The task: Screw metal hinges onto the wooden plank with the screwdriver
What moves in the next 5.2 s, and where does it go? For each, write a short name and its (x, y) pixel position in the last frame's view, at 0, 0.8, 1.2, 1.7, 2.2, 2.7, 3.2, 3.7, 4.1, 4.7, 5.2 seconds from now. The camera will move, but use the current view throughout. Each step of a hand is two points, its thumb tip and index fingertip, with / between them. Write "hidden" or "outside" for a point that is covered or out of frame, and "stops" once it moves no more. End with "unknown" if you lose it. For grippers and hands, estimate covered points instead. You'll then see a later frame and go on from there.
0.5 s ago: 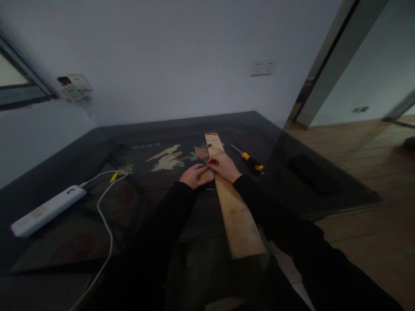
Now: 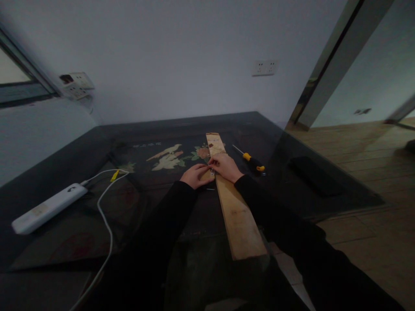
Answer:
yellow and black screwdriver: (250, 159) (249, 158) (250, 158) (246, 126) (225, 139) (223, 141) (205, 141) (194, 144) (196, 141) (196, 142) (192, 143)
right hand: (209, 165)/(209, 166) (255, 164)/(257, 157) (254, 165)/(258, 161) (262, 122)/(260, 117) (231, 125)/(234, 126) (227, 128)/(231, 128) (198, 134)/(199, 126) (188, 142)/(182, 136) (181, 136)/(187, 130) (182, 135)/(187, 129) (185, 140)/(179, 134)

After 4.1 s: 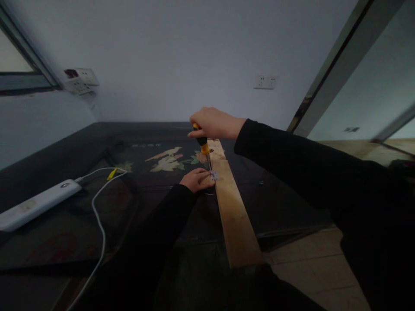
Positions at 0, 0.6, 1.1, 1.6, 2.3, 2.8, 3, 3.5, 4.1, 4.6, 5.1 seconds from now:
right hand: (189, 139)/(194, 133) (190, 138)/(194, 133) (193, 143)/(187, 136) (188, 136)/(191, 132) (191, 143)/(190, 137) (188, 141)/(194, 131) (195, 147)/(188, 136) (191, 146)/(187, 134) stops

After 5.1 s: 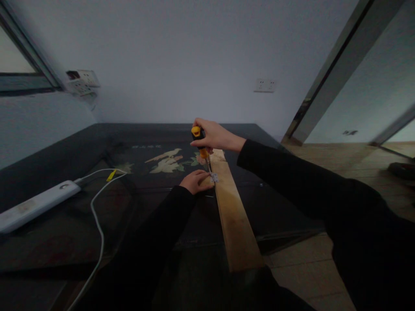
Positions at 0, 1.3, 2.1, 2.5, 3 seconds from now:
right hand: (192, 145)/(193, 133) (189, 150)/(184, 139) (183, 147)/(183, 144) (179, 147)/(182, 143) (177, 149)/(182, 143)

